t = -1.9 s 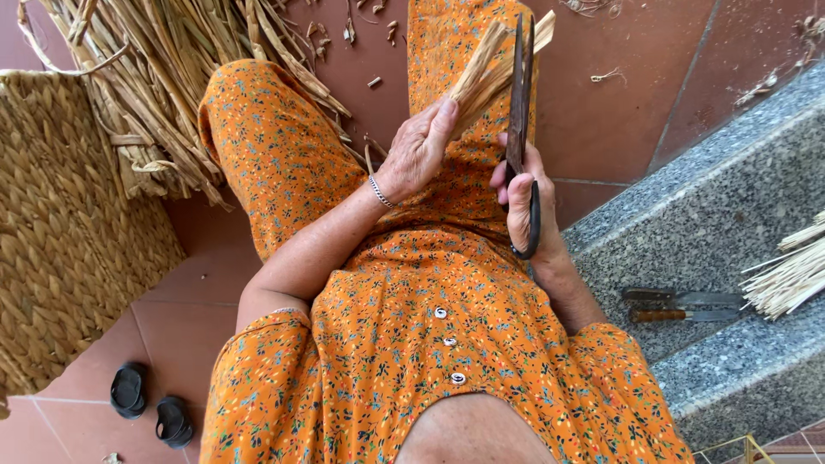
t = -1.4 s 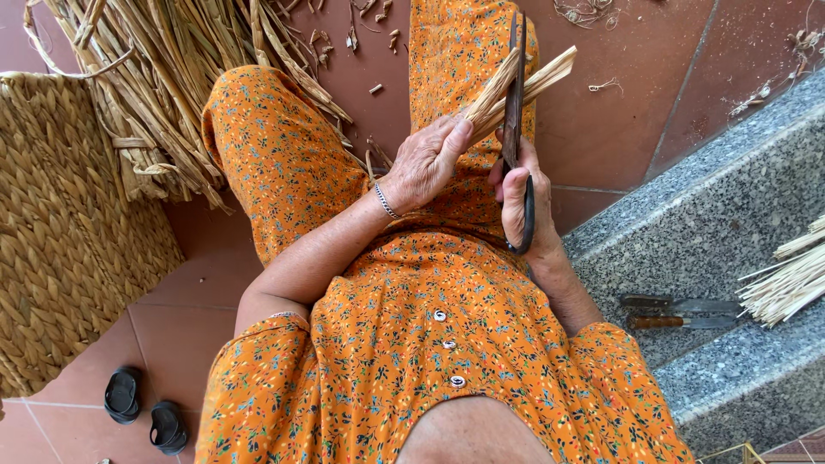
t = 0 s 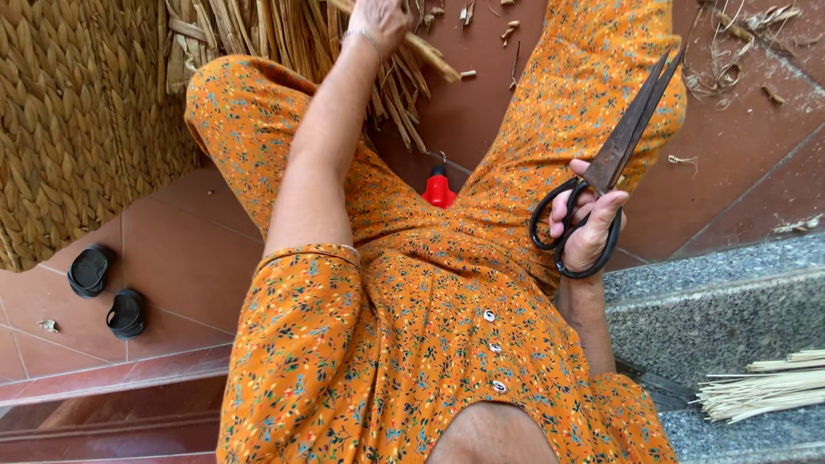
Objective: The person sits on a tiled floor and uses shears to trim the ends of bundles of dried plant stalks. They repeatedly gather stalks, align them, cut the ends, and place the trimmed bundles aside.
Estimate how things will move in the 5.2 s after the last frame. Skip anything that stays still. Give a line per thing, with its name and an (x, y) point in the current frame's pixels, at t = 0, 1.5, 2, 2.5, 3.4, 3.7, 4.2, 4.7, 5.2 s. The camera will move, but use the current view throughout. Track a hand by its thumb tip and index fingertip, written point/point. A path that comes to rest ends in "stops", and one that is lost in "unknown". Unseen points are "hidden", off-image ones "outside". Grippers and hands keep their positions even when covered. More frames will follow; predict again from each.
large black-handled metal shears: (602, 174) (565, 183) (603, 176) (616, 151) (569, 147) (553, 152) (556, 149) (595, 118) (469, 22)
bundle of dried plant stalks: (393, 34) (506, 129) (463, 78) (458, 62) (450, 35) (469, 91) (477, 106) (370, 33) (250, 57)
left hand: (385, 34)/(390, 27) (535, 145)/(530, 162) (495, 95)/(496, 103) unknown
right hand: (628, 198)/(576, 163) (569, 229)/(549, 171) (626, 211)/(572, 167) (646, 171)/(587, 142) (591, 188)/(553, 130) (565, 200)/(542, 128) (551, 190)/(542, 146) (580, 138)/(566, 105) (446, 41)/(478, 14)

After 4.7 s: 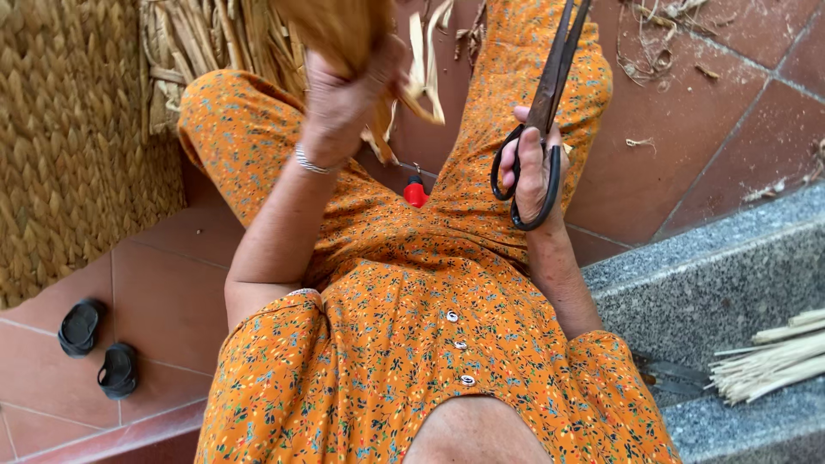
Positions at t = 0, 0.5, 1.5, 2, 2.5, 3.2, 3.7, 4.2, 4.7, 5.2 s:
large black-handled metal shears: (541, 119) (433, 67) (449, 88) (449, 88) (449, 88) (449, 88) (449, 88) (449, 88) (449, 88) (446, 71)
bundle of dried plant stalks: (355, 45) (254, 69) (388, 71) (301, 74) (205, 203) (279, 110) (290, 113) (319, 88) (282, 86) (241, 73)
left hand: (396, 51)/(396, 58) (263, 50)/(250, 34) (409, 70)/(388, 42) (328, 49)/(296, 26) (48, 288)/(109, 260) (99, 251)/(93, 253) (297, 113)/(251, 55) (330, 132)/(241, 46) (306, 72)/(293, 51) (254, 56)/(259, 48)
right hand: (531, 130)/(517, 111) (415, 83)/(441, 61) (344, 22)/outside (298, 143)/(259, 19) (277, 134)/(261, 132) (297, 52)/(306, 65) (299, 75)/(309, 73) (340, 28)/(345, 27) outside (457, 98)/(467, 68)

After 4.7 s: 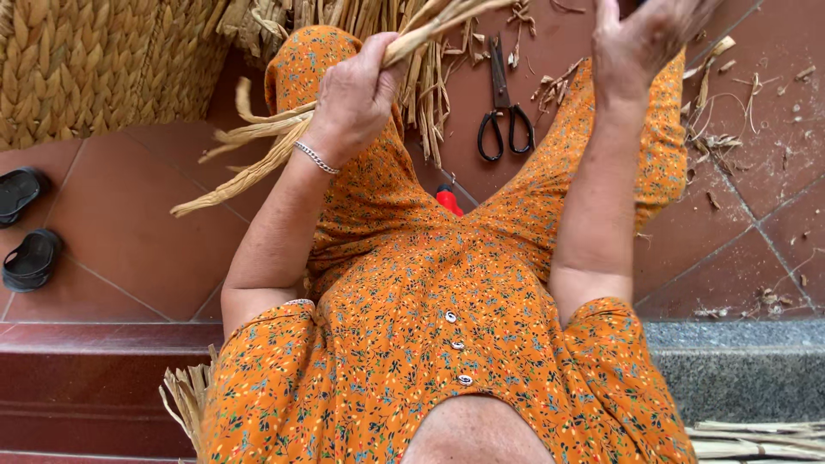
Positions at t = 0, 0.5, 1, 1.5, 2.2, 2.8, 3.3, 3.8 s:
large black-handled metal shears: (501, 102) (494, 100) (511, 72) (496, 79) (486, 79) (550, 65) (576, 56) (513, 78)
bundle of dried plant stalks: (367, 67) (339, 41) (323, 42) (328, 40) (337, 49) (336, 43) (335, 47) (332, 49)
left hand: (397, 65)/(394, 40) (361, 33)/(366, 24) (344, 7)/(345, 45) (348, 34)/(349, 54) (360, 46)/(358, 61) (347, 48)/(350, 58) (346, 49)/(353, 56) (339, 45)/(347, 50)
right hand: (578, 16)/(591, 2) (491, 127)/(511, 105) (507, 62)/(512, 70) (527, 112)/(481, 81) (503, 102)/(470, 89) (569, 103)/(536, 42) (590, 86)/(546, 51) (535, 100)/(498, 66)

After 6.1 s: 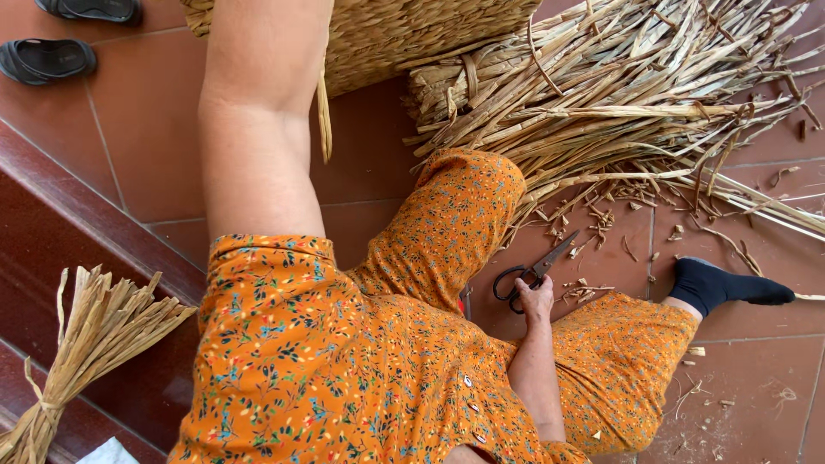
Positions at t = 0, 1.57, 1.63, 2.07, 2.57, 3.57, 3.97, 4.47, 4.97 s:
large black-handled metal shears: (535, 272) (554, 298) stops
bundle of dried plant stalks: hidden hidden (615, 213) (602, 288) (598, 304) (747, 337) (739, 334) (730, 338) (677, 298)
right hand: (515, 278)/(547, 272) (593, 254)/(759, 209) (582, 258)/(717, 206) (623, 267)/(644, 258) (639, 294)/(631, 274) (723, 335)/(760, 335) (686, 318)/(715, 315) (699, 322)/(724, 324) (702, 321)/(668, 276)

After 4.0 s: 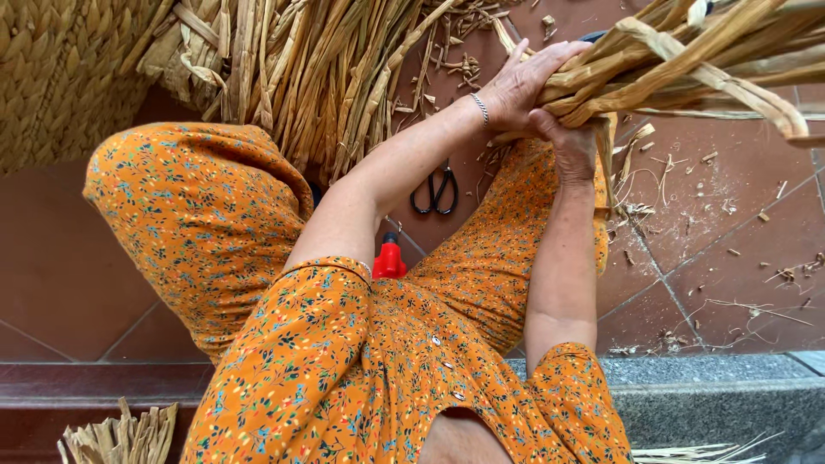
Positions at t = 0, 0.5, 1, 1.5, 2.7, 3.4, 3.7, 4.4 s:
bundle of dried plant stalks: (593, 80) (589, 91) (508, 99) (504, 119) (529, 121) (543, 123) (530, 130) (505, 109)
single thin dried stalk strand: hidden hidden hidden hidden hidden (441, 93) (435, 73) (476, 50)
left hand: (552, 132)/(584, 45) (566, 133)/(591, 46) (484, 134)/(486, 87) (468, 123)/(485, 82) outside (412, 91)/(409, 88) (397, 66)/(396, 68) (474, 152)/(461, 83)
right hand: (533, 109)/(562, 78) (546, 103)/(582, 77) (526, 112)/(485, 83) (513, 101)/(513, 81) (517, 114)/(530, 81) (527, 109)/(534, 92) (520, 121)/(534, 77) (493, 104)/(501, 83)

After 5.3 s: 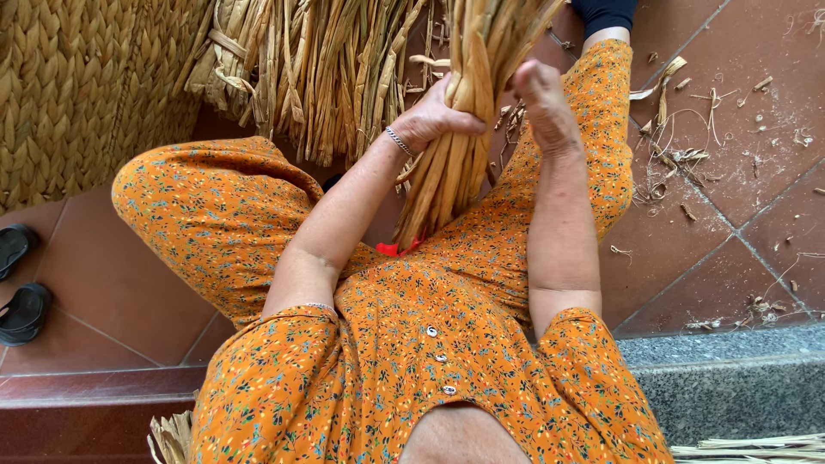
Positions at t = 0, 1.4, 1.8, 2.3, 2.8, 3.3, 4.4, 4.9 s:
bundle of dried plant stalks: (470, 93) (482, 115) (485, 122) (472, 97) (504, 119) (455, 83) (475, 141) (477, 140)
single thin dried stalk strand: (432, 62) (482, 47) (475, 84) (463, 93) (491, 122) (458, 86) (480, 122) (481, 126)
left hand: (480, 130)/(483, 83) (490, 102)/(485, 84) (480, 108)/(478, 103) (463, 64)/(469, 91) (496, 89)/(509, 85) (439, 48)/(437, 56) (471, 116)/(466, 111) (465, 123)/(473, 95)
right hand: (521, 62)/(496, 76) (483, 59)/(490, 66) (480, 57)/(483, 63) (483, 150)/(482, 148) (518, 70)/(490, 48) (498, 112)/(502, 110) (486, 120)/(491, 115) (484, 113)/(494, 102)

